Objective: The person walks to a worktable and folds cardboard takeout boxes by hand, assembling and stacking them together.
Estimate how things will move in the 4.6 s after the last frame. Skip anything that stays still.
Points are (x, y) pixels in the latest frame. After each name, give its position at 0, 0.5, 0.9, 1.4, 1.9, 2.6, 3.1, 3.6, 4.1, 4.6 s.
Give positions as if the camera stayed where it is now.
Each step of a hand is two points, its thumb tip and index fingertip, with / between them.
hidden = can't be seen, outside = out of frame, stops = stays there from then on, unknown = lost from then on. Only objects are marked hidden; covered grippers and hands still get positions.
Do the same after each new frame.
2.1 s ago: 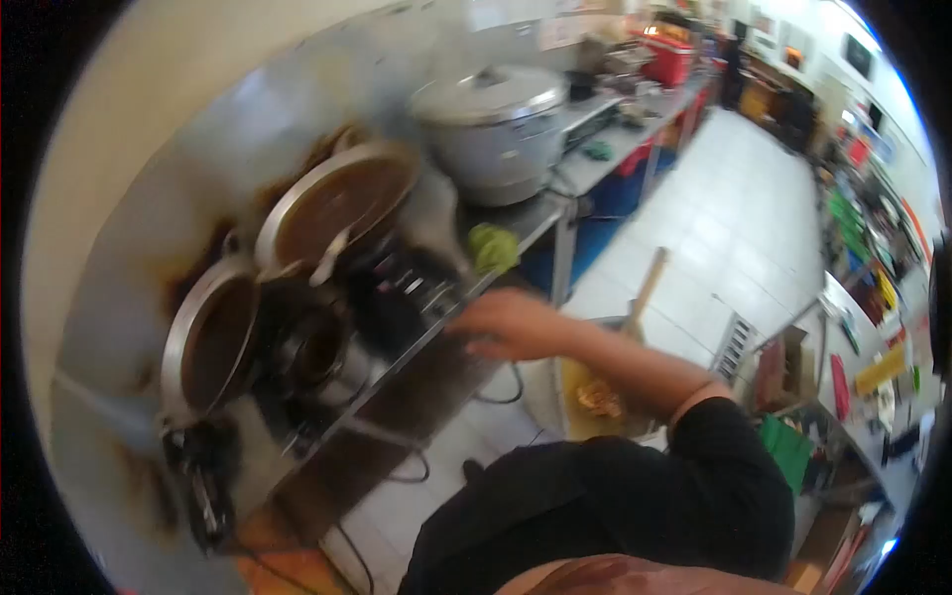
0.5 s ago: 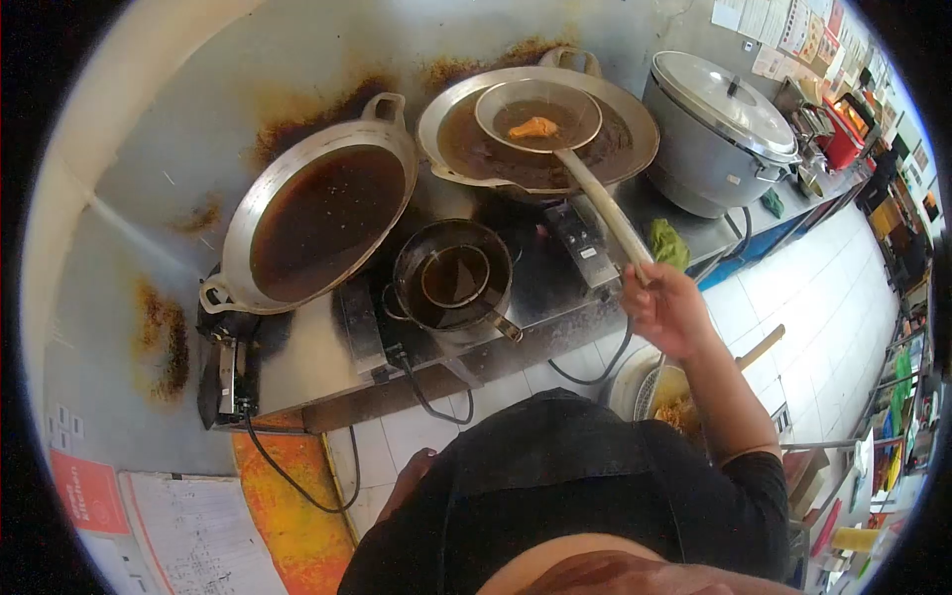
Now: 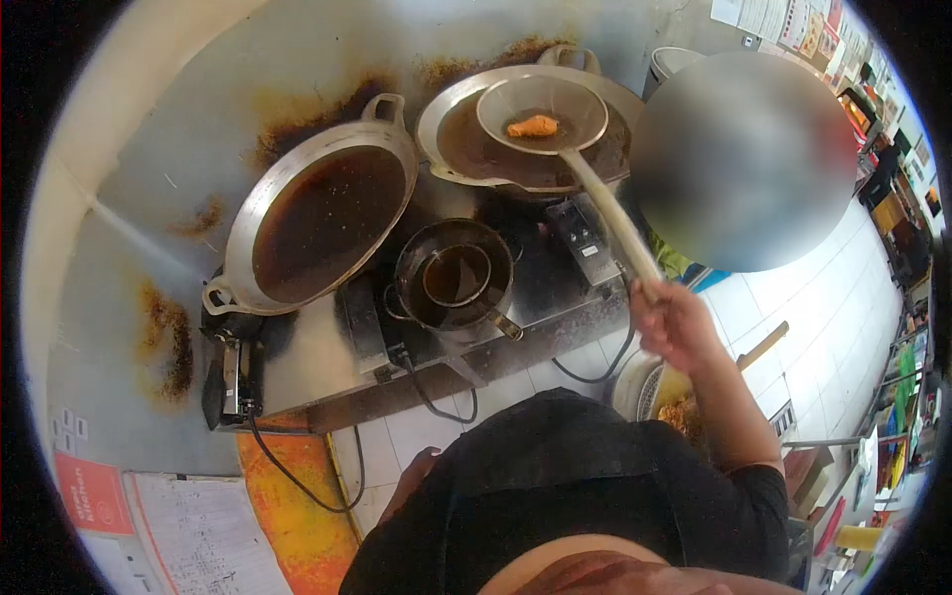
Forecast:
long-handled mesh strainer: (559, 140) (556, 140) (574, 149) (573, 171) (573, 171) hidden hidden hidden hidden hidden
piece of fried chicken: (533, 128) (523, 127) (589, 136) hidden hidden hidden hidden hidden hidden hidden
right hand: (656, 281)/(639, 288) (674, 259)/(653, 269) (666, 266)/(629, 281) (611, 512)/(614, 504) outside outside outside outside outside outside

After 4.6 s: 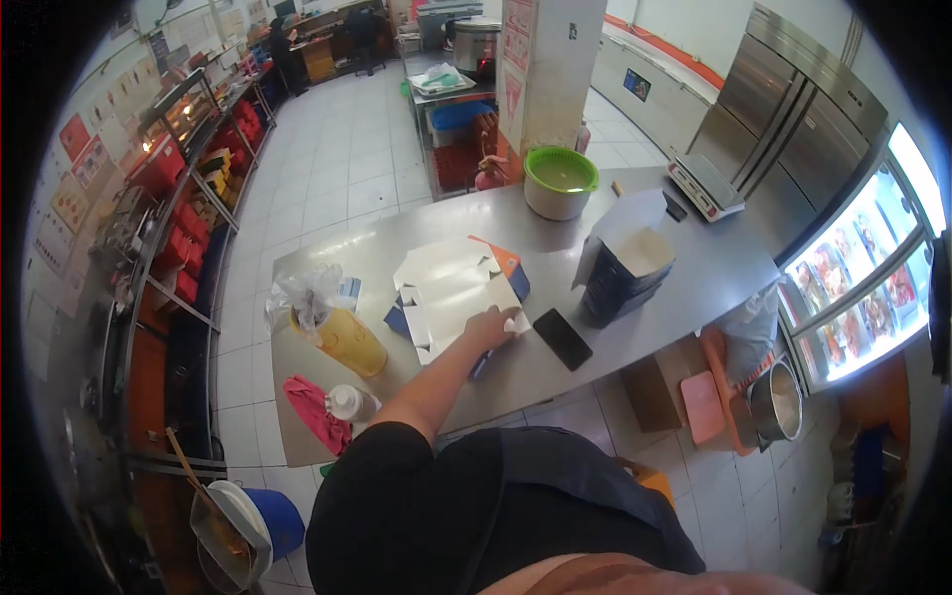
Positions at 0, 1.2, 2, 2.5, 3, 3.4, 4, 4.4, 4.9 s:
blue and orange cardboard takeout box: (454, 292) (458, 290) (459, 189) (495, 309) (521, 314) (538, 315) (568, 317) (525, 310) (512, 291)
left hand: (517, 338)/(516, 310) (511, 326)/(510, 311) (534, 260)/(523, 223) (506, 308)/(509, 295) (534, 315)/(528, 300) (580, 316)/(572, 301) (586, 367)/(567, 324) (538, 356)/(504, 331) (538, 351)/(540, 342)
right hand: (624, 470)/(624, 469) (645, 390)/(642, 391) (641, 310)/(630, 281) (579, 318)/(553, 307) (608, 329)/(587, 312) (594, 319)/(591, 292) (584, 305)/(571, 269) (572, 284)/(562, 282) (546, 310)/(541, 298)

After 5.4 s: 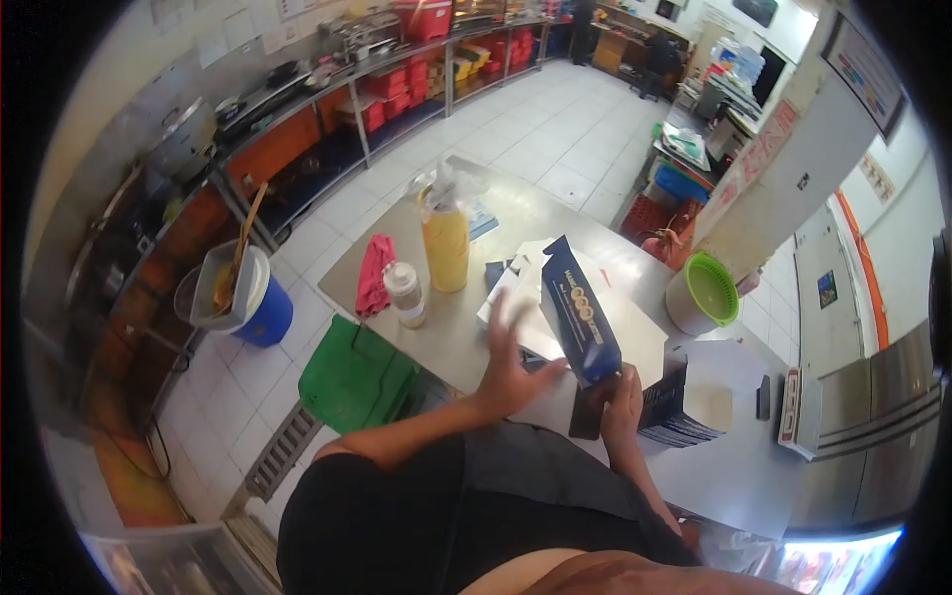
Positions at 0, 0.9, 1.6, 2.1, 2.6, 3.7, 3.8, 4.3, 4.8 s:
blue and orange cardboard takeout box: (598, 320) (577, 343) (586, 357) (575, 338) (577, 327) (622, 376) (648, 367) (782, 449) (770, 432)
left hand: (557, 353)/(541, 310) (564, 390)/(575, 313) (563, 401)/(590, 359) (556, 395)/(575, 364) (554, 389)/(567, 363) (577, 420)/(613, 399) (604, 424)/(640, 405) (678, 428)/(692, 401) (697, 455)/(709, 450)
right hand: (625, 370)/(606, 368) (622, 393)/(589, 372) (592, 378)/(583, 359) (577, 385)/(570, 378) (586, 377)/(583, 389) (617, 387)/(607, 389) (649, 388)/(639, 376) (807, 457)/(809, 429) (769, 442)/(778, 414)

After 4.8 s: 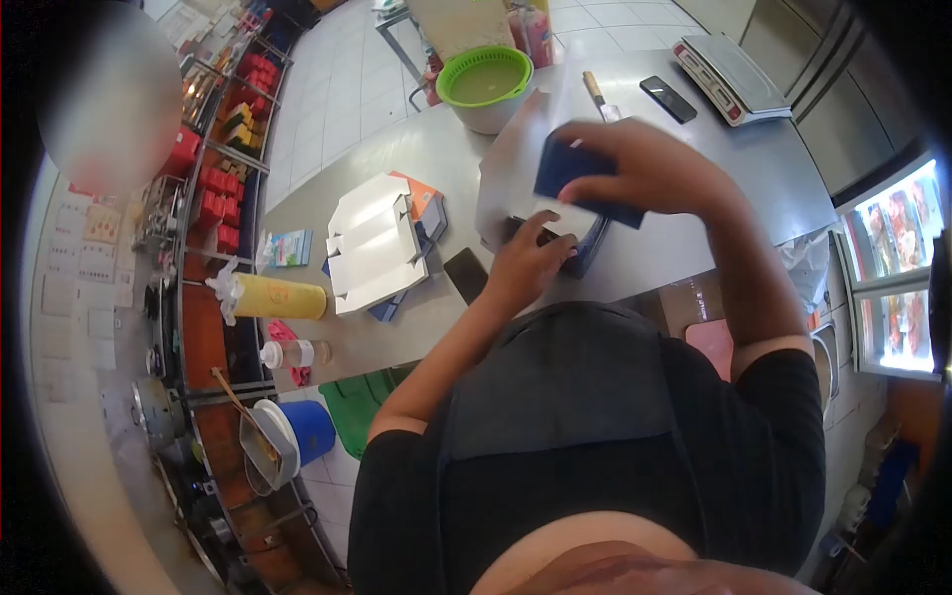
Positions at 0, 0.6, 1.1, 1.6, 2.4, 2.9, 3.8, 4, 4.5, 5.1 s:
blue and orange cardboard takeout box: (562, 176) (558, 174) (551, 172) (554, 158) (598, 161) (619, 169) (605, 172) stops
left hand: (565, 256)/(571, 239) (584, 269)/(583, 249) (579, 270)/(579, 259) (564, 257)/(564, 248) (571, 254)/(563, 230) (587, 264)/(578, 231) (602, 252)/(594, 220) (594, 240)/(588, 211) (456, 275)/(418, 254) (417, 273)/(413, 264)
right hand: (570, 192)/(559, 140) (555, 235)/(542, 216) (552, 237)/(544, 226) (566, 240)/(550, 221) (570, 238)/(571, 220) (573, 224)/(577, 213) (667, 152)/(660, 157) (663, 163)/(655, 167) (701, 179)/(698, 173) (698, 170)/(697, 159)

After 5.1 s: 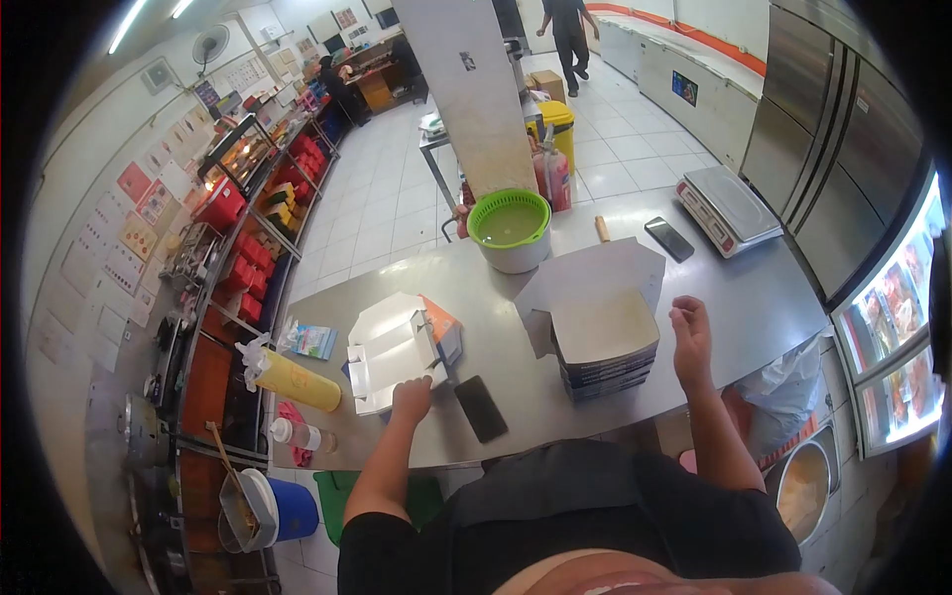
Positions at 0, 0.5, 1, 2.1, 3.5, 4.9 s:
blue and orange cardboard takeout box: (393, 351) (395, 350) (392, 349) (316, 261) (347, 447) (304, 504)
left hand: (430, 390)/(428, 381) (441, 378)/(435, 361) (436, 380)/(430, 363) (311, 304)/(302, 284) (342, 458)/(329, 435) (307, 526)/(291, 513)
right hand: (677, 312)/(677, 302) (685, 327)/(688, 317) (690, 329)/(690, 322) (673, 312)/(679, 299) (392, 473)/(363, 457) (314, 479)/(325, 474)

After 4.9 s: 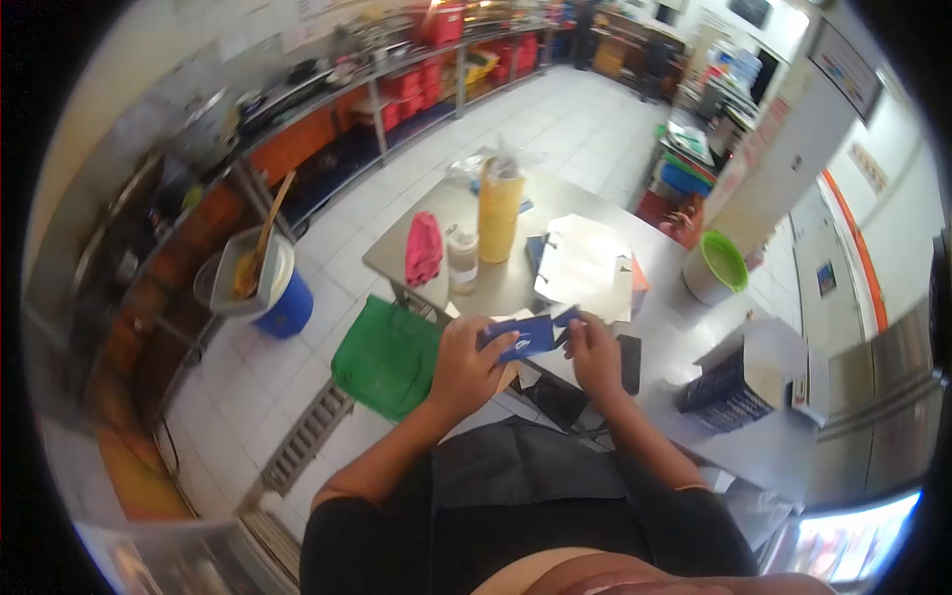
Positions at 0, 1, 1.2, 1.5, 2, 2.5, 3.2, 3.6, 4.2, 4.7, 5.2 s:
blue and orange cardboard takeout box: (524, 336) (538, 340) (510, 332) (502, 338) (514, 391) (509, 372) (499, 396) (495, 368) (515, 367) (524, 404) (543, 382)
left hand: (506, 362)/(514, 337) (505, 338)/(481, 313) (488, 337)/(459, 304) (505, 384)/(480, 322) (511, 436)/(515, 387) (515, 403)/(507, 360) (497, 439)/(501, 390) (492, 420)/(492, 383) (499, 420)/(512, 395) (498, 444)/(519, 414) (506, 422)/(530, 393)
right hand: (573, 323)/(569, 324) (578, 387)/(561, 396) (559, 388)/(537, 389) (529, 390)/(516, 371) (540, 356)/(521, 350) (540, 390)/(522, 367) (509, 424)/(497, 416) (515, 407)/(519, 401) (520, 408)/(522, 402) (533, 374)/(534, 375) (533, 383)/(538, 387)

